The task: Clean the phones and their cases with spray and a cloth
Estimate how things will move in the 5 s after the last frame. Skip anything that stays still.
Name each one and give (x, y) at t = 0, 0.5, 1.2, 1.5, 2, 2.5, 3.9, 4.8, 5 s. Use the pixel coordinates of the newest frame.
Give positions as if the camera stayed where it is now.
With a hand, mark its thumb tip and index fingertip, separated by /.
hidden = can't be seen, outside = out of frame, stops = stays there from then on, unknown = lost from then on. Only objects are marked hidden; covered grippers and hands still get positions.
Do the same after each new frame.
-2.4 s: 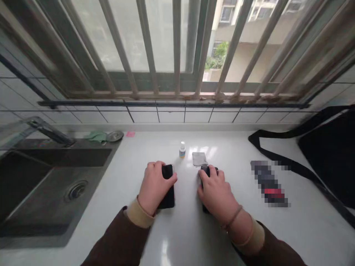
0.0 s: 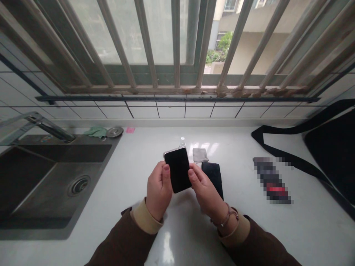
black phone with silver edge: (179, 170) (176, 182) (174, 175) (174, 175) (173, 186) (181, 176) (186, 190) stops
clear phone case: (178, 169) (175, 182) (174, 174) (175, 174) (171, 184) (179, 177) (163, 185) (160, 189) (160, 190)
left hand: (168, 167)/(172, 174) (160, 156)/(168, 168) (159, 154)/(170, 161) (160, 154)/(170, 163) (153, 159)/(180, 157) (179, 183)/(183, 161) (174, 170)/(166, 161) (170, 174)/(165, 165) (170, 174)/(164, 164)
right hand: (189, 169)/(181, 173) (179, 184)/(185, 189) (179, 185)/(181, 189) (177, 186)/(179, 189) (178, 184)/(173, 184) (178, 189)/(181, 166) (181, 173)/(186, 165) (176, 173)/(179, 168) (176, 173)/(178, 169)

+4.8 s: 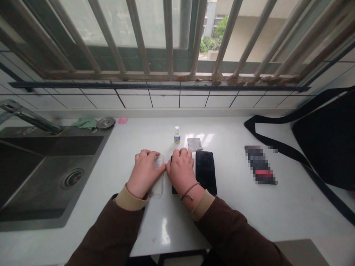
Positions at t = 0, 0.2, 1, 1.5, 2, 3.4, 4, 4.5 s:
black phone with dark gray back: (206, 173) (206, 173) (205, 171) (201, 162) (200, 167) (192, 165) (192, 161) (196, 164)
dark translucent phone case: (206, 173) (206, 173) (205, 171) (201, 162) (199, 167) (192, 165) (191, 161) (195, 164)
left hand: (164, 163)/(159, 154) (164, 163)/(159, 154) (164, 162)/(158, 154) (183, 203)/(185, 162) (197, 200)/(193, 155) (187, 177)/(194, 161) (184, 174)/(191, 158) (189, 182)/(196, 165)
right hand: (171, 162)/(174, 157) (171, 162)/(173, 159) (195, 158)/(202, 155) (195, 147)/(200, 137) (202, 147)/(197, 140) (214, 144)/(201, 156) (213, 139)/(196, 145) (209, 140)/(202, 155)

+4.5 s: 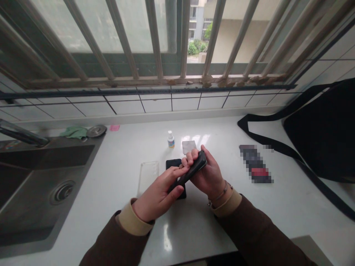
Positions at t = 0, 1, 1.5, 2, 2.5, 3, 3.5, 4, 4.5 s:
black phone with dark gray back: (190, 171) (185, 161) (188, 159) (190, 163) (225, 171) (224, 172) (226, 173) (224, 169) (224, 169)
dark translucent phone case: (189, 170) (182, 161) (183, 159) (166, 152) (195, 175) (199, 181) stops
left hand: (183, 189)/(191, 171) (178, 179)/(182, 158) (178, 180)/(181, 160) (161, 168)/(163, 152) (194, 182)/(187, 161) (202, 208)/(201, 187) (194, 203)/(200, 187) (192, 178)/(191, 177) (172, 162)/(172, 165)
right hand: (202, 144)/(196, 160) (194, 157)/(188, 143) (199, 159)/(190, 143) (204, 151)/(197, 142) (214, 144)/(217, 151) (208, 154)/(222, 154) (208, 156)/(221, 155) (208, 153)/(222, 150) (194, 142)/(196, 142)

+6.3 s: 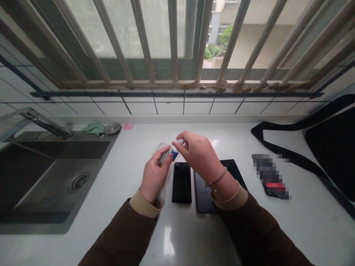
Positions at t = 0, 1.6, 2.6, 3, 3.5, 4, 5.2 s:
small spray bottle: (172, 153) hidden (179, 157) (187, 162) (197, 164) (199, 165) (190, 170)
small clear bottle cap: (180, 143) hidden hidden hidden hidden hidden (198, 150)
small gray cloth: (163, 151) hidden (182, 169) (174, 160) (179, 162) (176, 161) (176, 159)
right hand: (174, 144)/(176, 142) (174, 143)/(173, 145) (181, 155)/(175, 148) (190, 159)/(189, 156) (200, 159)/(195, 153) (197, 155)/(194, 142) (186, 168)/(179, 156)

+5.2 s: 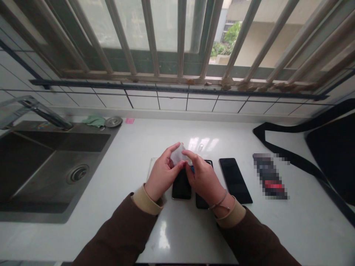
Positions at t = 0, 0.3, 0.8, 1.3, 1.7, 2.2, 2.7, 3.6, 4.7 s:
small spray bottle: (191, 166) (191, 167) (192, 167) (197, 162) (197, 159) (184, 153) (183, 153) (182, 154) (184, 138)
small clear bottle cap: (201, 146) (201, 146) (201, 146) hidden hidden hidden (206, 138) (190, 141) (185, 132)
small gray cloth: (178, 154) (177, 154) (177, 154) (176, 153) (181, 162) (173, 160) (172, 160) hidden (176, 161)
left hand: (187, 161)/(180, 144) (186, 161)/(179, 143) (186, 160)/(178, 143) (183, 158)/(177, 143) (195, 175)/(190, 154) (187, 161)/(183, 155) (186, 161)/(182, 155) (186, 161)/(181, 156) (174, 151)/(176, 142)
right hand: (187, 164)/(181, 151) (187, 165)/(180, 151) (188, 165)/(183, 150) (190, 162)/(195, 144) (192, 161)/(194, 154) (200, 146)/(196, 141) (204, 138)/(209, 135) (183, 150)/(192, 137) (184, 154)/(180, 164)

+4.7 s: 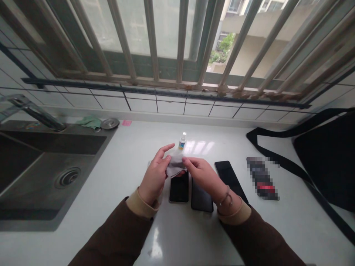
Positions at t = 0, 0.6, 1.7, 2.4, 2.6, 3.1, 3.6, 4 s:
clear phone case: (151, 170) (151, 170) (173, 162) (179, 165) (184, 169) (187, 179) (185, 176) (187, 180)
small gray cloth: (175, 164) (183, 167) (188, 169) (200, 155) (204, 152) (204, 153) (192, 160) (202, 149)
left hand: (174, 154)/(175, 145) (176, 155)/(175, 149) (167, 154)/(172, 151) (168, 154)/(175, 148) (171, 155)/(176, 147) (172, 159)/(182, 156) (172, 156)/(175, 147) (176, 158)/(182, 154)
right hand: (183, 158)/(179, 167) (189, 158)/(184, 161) (195, 158)/(186, 160) (206, 151)/(203, 151) (212, 150)/(208, 149) (213, 149)/(211, 150) (200, 155)/(197, 154) (203, 155)/(201, 150)

